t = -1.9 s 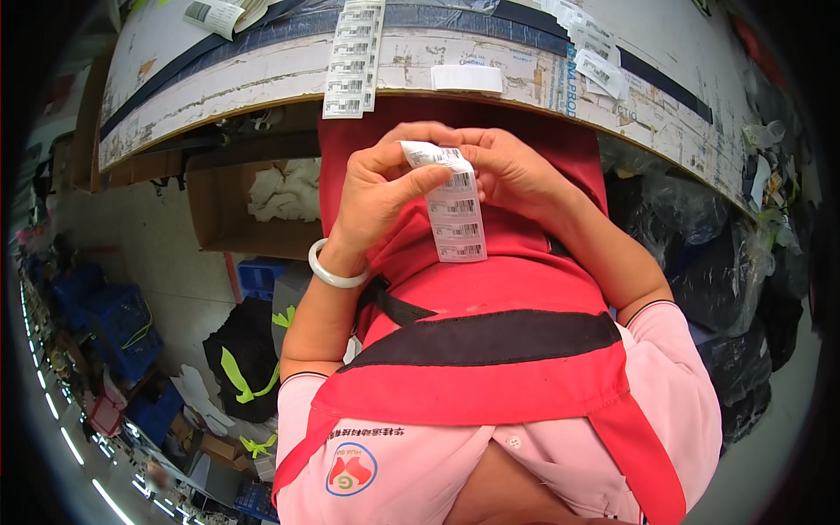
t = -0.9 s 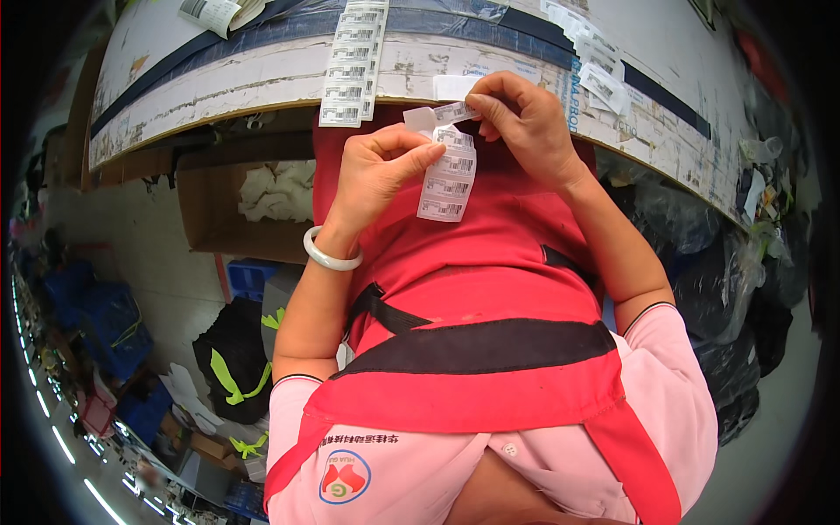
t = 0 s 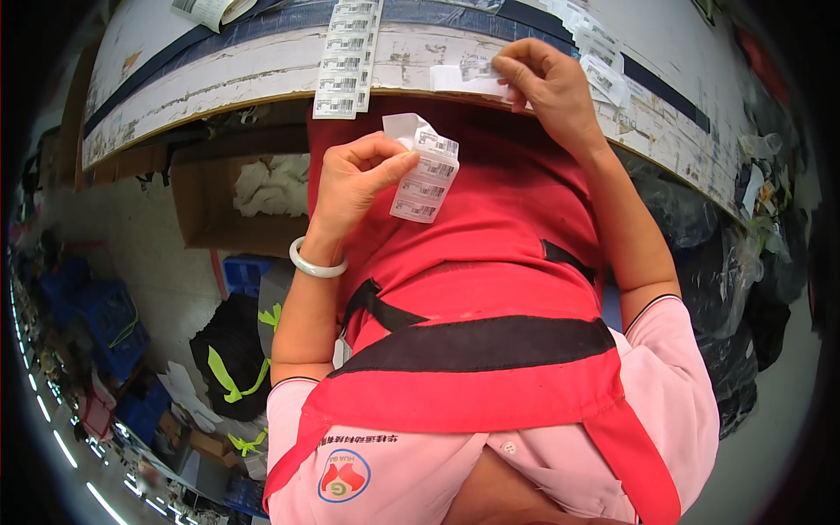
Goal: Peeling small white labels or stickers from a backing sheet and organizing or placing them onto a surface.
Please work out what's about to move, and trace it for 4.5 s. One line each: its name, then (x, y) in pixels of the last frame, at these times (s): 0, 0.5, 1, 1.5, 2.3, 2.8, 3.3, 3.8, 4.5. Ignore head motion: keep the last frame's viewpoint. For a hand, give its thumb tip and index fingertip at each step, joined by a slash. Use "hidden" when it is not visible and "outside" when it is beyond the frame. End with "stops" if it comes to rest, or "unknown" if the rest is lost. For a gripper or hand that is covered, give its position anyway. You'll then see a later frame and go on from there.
white label backing strip: (425, 171) (431, 166) (425, 170) (417, 176) (422, 176) (425, 180) (427, 180) (430, 178) (439, 181)
small barcode label: (482, 68) (464, 75) (454, 89) (430, 126) (462, 76) (461, 76) (459, 75) (520, 75) (603, 79)
small barcode label: (438, 143) (443, 138) (435, 137) (427, 151) (436, 146) (440, 151) (443, 152) (448, 147) (462, 149)
small barcode label: (416, 210) (423, 206) (424, 209) (413, 214) (417, 212) (419, 216) (421, 215) (422, 218) (432, 223)
left hand: (414, 160)/(414, 162) (415, 155)/(415, 155) (411, 143)/(421, 129) (416, 141)/(422, 137) (416, 142)/(423, 140) (420, 147)/(427, 143) (421, 148)/(430, 144) (421, 156)/(424, 131) (426, 159)/(427, 128)
right hand: (500, 62)/(499, 64) (484, 70)/(483, 72) (476, 81)/(471, 85) (451, 122)/(454, 116) (485, 72)/(484, 76) (479, 71)/(481, 73) (475, 69)/(477, 74) (544, 71)/(539, 72) (581, 95)/(586, 88)

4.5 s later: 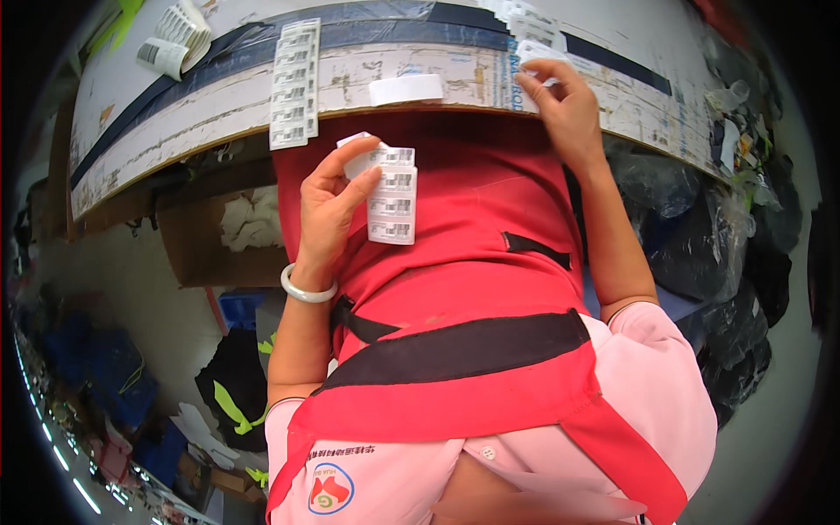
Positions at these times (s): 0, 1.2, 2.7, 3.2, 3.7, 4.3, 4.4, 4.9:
white label backing strip: (392, 190) (371, 185) (374, 189) (389, 172) (382, 192) (390, 201) (393, 199) (379, 184)
small barcode label: (395, 155) (391, 87) (544, 63) (549, 69) hidden hidden hidden hidden
small barcode label: (396, 180) (375, 175) (378, 180) (393, 166) (385, 180) (378, 189) (380, 182) (403, 88)
small barcode label: (392, 206) (372, 199) (374, 205) (392, 190) (382, 207) (395, 207) (398, 202) (383, 200)
small barcode label: (391, 231) (368, 224) (371, 229) (395, 212) (393, 224) (404, 224) (405, 218) (389, 215)
left hand: (376, 171)/(374, 142) (357, 155)/(359, 137) (357, 162)/(359, 141) (372, 155)/(365, 130) (374, 175)/(386, 150) (395, 192)/(400, 177) (392, 184)/(398, 178) (361, 150)/(387, 159)
right hand: (521, 81)/(526, 73) (418, 74)/(422, 80) (557, 67)/(560, 69) (408, 177)/(413, 189) (394, 201)/(404, 205) (403, 178)/(402, 174) (406, 167)/(406, 161) (424, 79)/(425, 82)

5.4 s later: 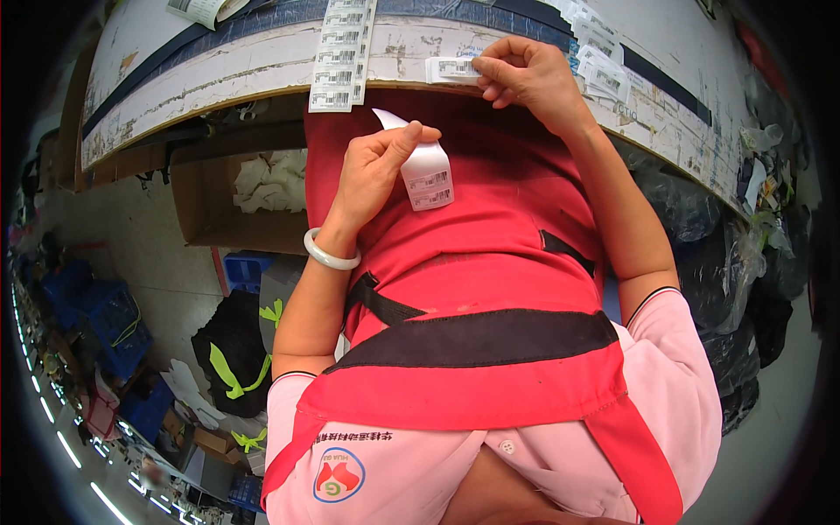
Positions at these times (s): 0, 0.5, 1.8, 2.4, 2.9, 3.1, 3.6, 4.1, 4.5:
white label backing strip: (424, 164) (425, 166) (423, 137) (423, 161) (425, 161) (425, 162) (426, 161) (427, 152) (425, 150)
small barcode label: (428, 180) (429, 179) (437, 148) (472, 74) (458, 70) (458, 70) (454, 71) (586, 59) hidden
small barcode label: (432, 198) (432, 199) (452, 174) (433, 196) (435, 193) (436, 192) (436, 191) (450, 181) (452, 178)
left hand: (416, 129)/(436, 139) (416, 129)/(436, 139) (438, 161)/(443, 142) (404, 127)/(438, 155) (418, 134)/(437, 150) (419, 134)/(438, 149) (419, 135)/(438, 149) (431, 163)/(436, 137) (436, 160)/(444, 141)
right hand: (478, 61)/(477, 64) (475, 62)/(477, 68) (463, 161)/(463, 164) (492, 71)/(489, 74) (476, 61)/(477, 64) (477, 62)/(478, 67) (469, 62)/(473, 68) (601, 64)/(595, 66) (547, 103)/(555, 96)

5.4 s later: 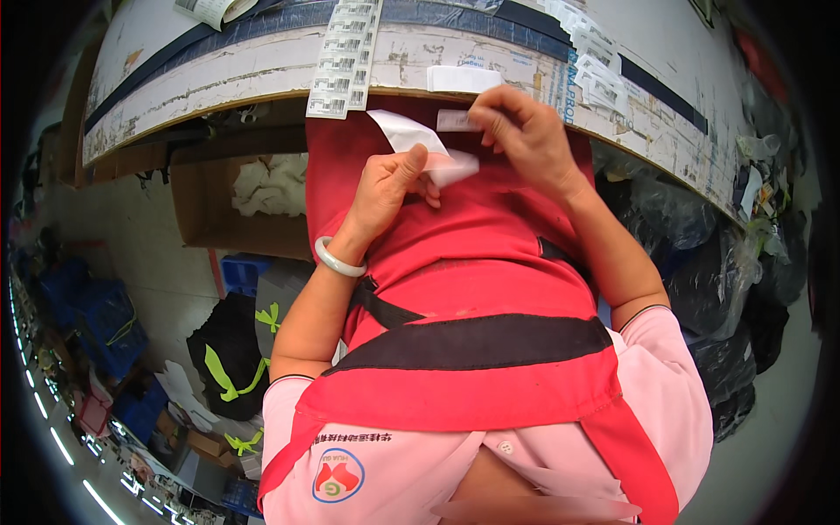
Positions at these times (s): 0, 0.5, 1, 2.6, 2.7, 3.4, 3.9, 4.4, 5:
white label backing strip: (428, 147) (428, 156) (427, 154) (250, 203) hidden hidden hidden hidden hidden
white label backing strip: (337, 67) (337, 67) (337, 67) (337, 67) (337, 67) (331, 49) (319, 72) (379, 191) (404, 189)
small barcode label: (457, 121) (461, 78) (458, 78) hidden hidden hidden hidden hidden hidden
small barcode label: hidden hidden hidden hidden hidden hidden hidden (379, 155) (405, 159)
left hand: (428, 154)/(448, 168) (428, 151)/(450, 169) (429, 152)/(449, 169) (269, 198)/(272, 187) (270, 207)/(265, 201) (326, 143)/(337, 134) (305, 120)/(357, 117) (395, 163)/(405, 163) (418, 162)/(421, 157)
right hand: (477, 115)/(476, 115) (477, 67)/(479, 74) (470, 68)/(475, 75) (451, 112)/(450, 85) (355, 131)/(343, 107) (340, 100)/(332, 67) (355, 114)/(345, 102) (410, 146)/(408, 143) (433, 163)/(424, 170)

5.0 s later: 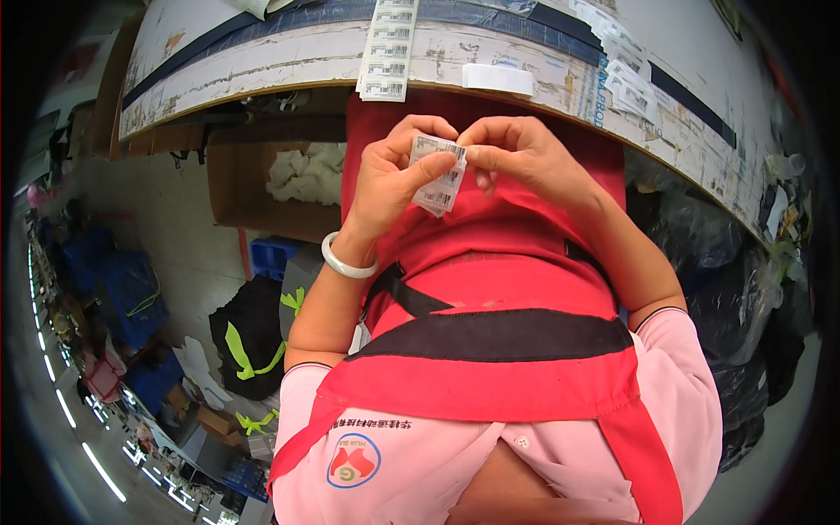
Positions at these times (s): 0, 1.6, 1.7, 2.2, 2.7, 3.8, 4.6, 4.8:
white label backing strip: (437, 177) (468, 168) (468, 168) (469, 170) (463, 170) (466, 167) (456, 162) (457, 164)
small barcode label: (440, 150) (494, 78) (494, 78) (489, 77) (592, 73) hidden hidden hidden
small barcode label: hidden (477, 145) (477, 146) (481, 147) (470, 146) (469, 137) (488, 86) (492, 76)
left hand: (452, 153)/(455, 148) (464, 147)/(471, 145) (464, 147)/(471, 146) (466, 148)/(473, 148) (455, 146)/(462, 148) (455, 123)/(461, 135) (445, 112)/(456, 134) (447, 114)/(457, 136)
right hand: (466, 155)/(458, 161) (509, 71)/(510, 77) (508, 71)/(511, 79) (501, 70)/(507, 79) (615, 77)/(609, 82) (490, 142)/(494, 134) unknown

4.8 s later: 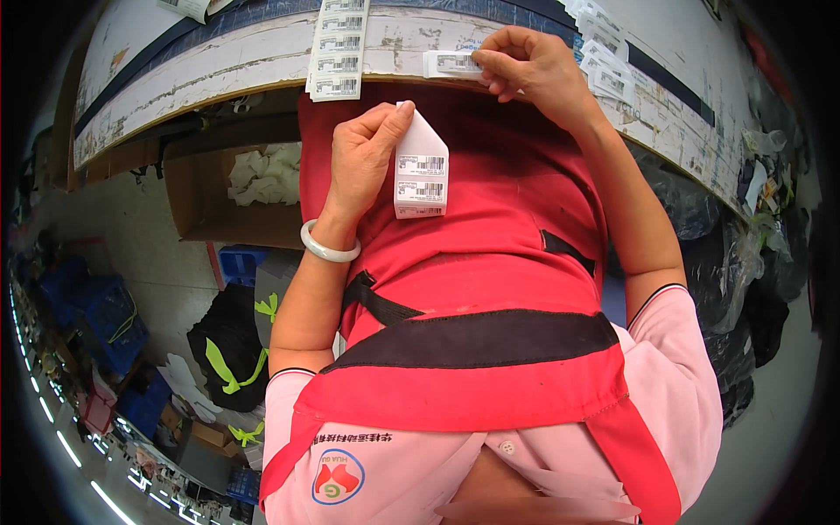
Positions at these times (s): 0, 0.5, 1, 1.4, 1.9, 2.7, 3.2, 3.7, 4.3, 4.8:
small barcode label: (455, 62) (453, 62) (532, 50) (612, 74) hidden hidden hidden hidden hidden hidden
small barcode label: (421, 164) (421, 165) (421, 168) (423, 164) (424, 162) (462, 67) (455, 61) (454, 62) (477, 65) (617, 75)
left hand: (407, 108)/(420, 131) (409, 110)/(419, 132) (405, 111)/(417, 131) (395, 105)/(413, 128) (418, 135)/(422, 101) (421, 129)/(432, 136) (419, 127)/(432, 131) (423, 131)/(435, 133) (414, 125)/(431, 127) (417, 137)/(431, 124)
right hand: (480, 53)/(481, 61) (473, 54)/(477, 61) (560, 53)/(555, 57) (608, 84)/(618, 86) (442, 166)/(442, 170) (488, 62)/(482, 65) (477, 55)/(476, 60) (473, 55)/(475, 62) (508, 57)/(503, 63) (608, 83)/(621, 89)

